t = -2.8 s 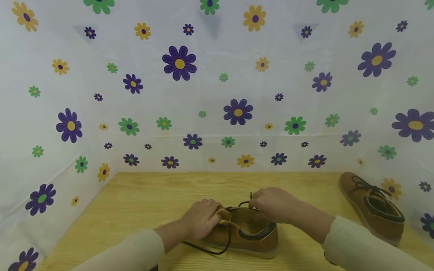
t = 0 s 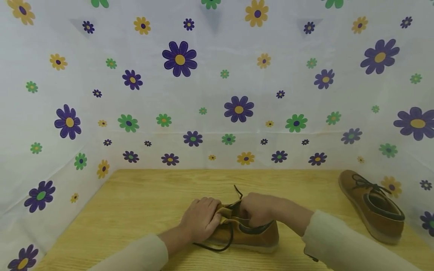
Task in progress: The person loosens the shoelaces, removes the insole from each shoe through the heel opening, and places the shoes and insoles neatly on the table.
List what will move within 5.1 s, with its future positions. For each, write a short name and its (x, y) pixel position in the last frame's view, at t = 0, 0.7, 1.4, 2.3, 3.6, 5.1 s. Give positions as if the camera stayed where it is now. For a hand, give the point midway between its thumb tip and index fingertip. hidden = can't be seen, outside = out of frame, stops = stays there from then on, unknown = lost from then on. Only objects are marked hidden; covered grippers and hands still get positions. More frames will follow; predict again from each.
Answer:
tan insole: hidden (247, 218) (251, 217) (255, 217) (269, 215) (303, 187)
right hand: (243, 216) (239, 207) (245, 204) (253, 203) (275, 200) (307, 177)

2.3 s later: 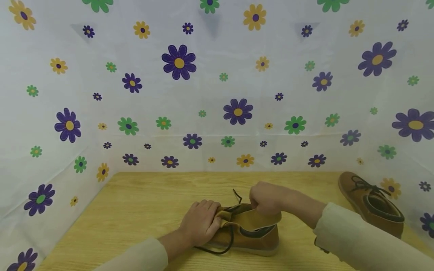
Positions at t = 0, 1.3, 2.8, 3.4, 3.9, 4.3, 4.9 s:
tan insole: (255, 219) (268, 217) (303, 189) (270, 188) (256, 188) (240, 192) (229, 192)
right hand: (253, 205) (275, 202) (306, 178) (280, 179) (266, 180) (251, 184) (242, 184)

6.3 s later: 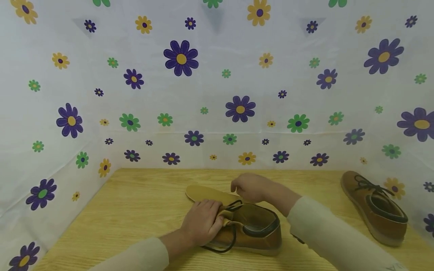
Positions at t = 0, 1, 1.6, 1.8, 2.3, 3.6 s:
brown shoe with dark laces: (238, 233) (237, 233) (251, 234) (258, 234) (280, 234) (289, 234)
tan insole: (220, 197) (220, 198) (220, 198) (220, 198) (221, 199) (210, 202)
left hand: (215, 205) (216, 206) (213, 201) (215, 200) (214, 198) (199, 202)
right hand: (227, 188) (238, 201) (255, 203) (263, 204) (281, 203) (289, 206)

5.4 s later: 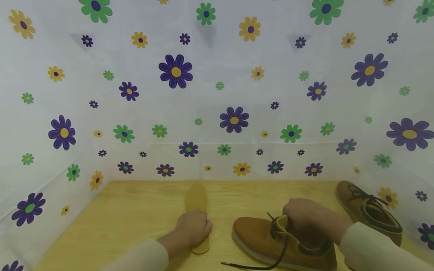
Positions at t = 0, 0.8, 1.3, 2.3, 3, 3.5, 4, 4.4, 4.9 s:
brown shoe with dark laces: (285, 243) (286, 244) (295, 234) (310, 218) (320, 216) (329, 217) (337, 217) (341, 217) (336, 216)
tan insole: (198, 218) (195, 218) (187, 218) (170, 216) (149, 215) (129, 215) (105, 212) (99, 210) (101, 210)
left hand: (199, 219) (195, 221) (188, 219) (171, 219) (152, 218) (134, 218) (113, 215) (105, 215) (107, 212)

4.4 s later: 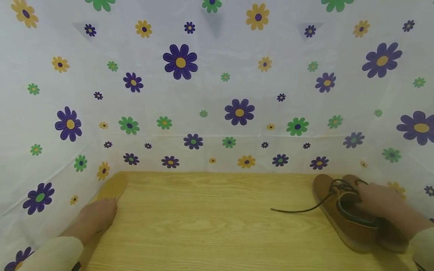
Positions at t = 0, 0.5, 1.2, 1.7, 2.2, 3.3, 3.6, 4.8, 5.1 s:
brown shoe with dark laces: (382, 221) (382, 221) (377, 212) (376, 210) (377, 210) (379, 206) (381, 205) (354, 169) (328, 175)
right hand: (343, 193) (358, 196) (353, 203) (353, 202) (352, 202) (364, 206) (367, 208) (346, 170) (322, 178)

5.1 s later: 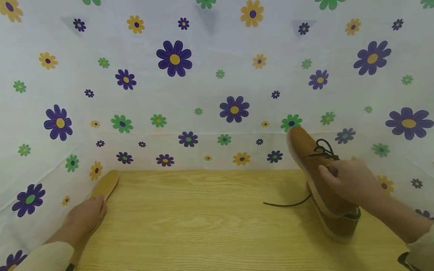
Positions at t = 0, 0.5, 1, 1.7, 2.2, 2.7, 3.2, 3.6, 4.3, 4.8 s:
brown shoe with dark laces: (321, 172) (287, 198) (258, 215) (246, 223) stops
left hand: (104, 199) (106, 200) (105, 201) (132, 190) (182, 195) (210, 207) (221, 206) (222, 206) (221, 209) (214, 215)
right hand: (316, 174) (279, 194) (248, 209) (258, 196) (261, 204) (267, 206) (247, 207) (247, 212) (257, 218) (260, 222)

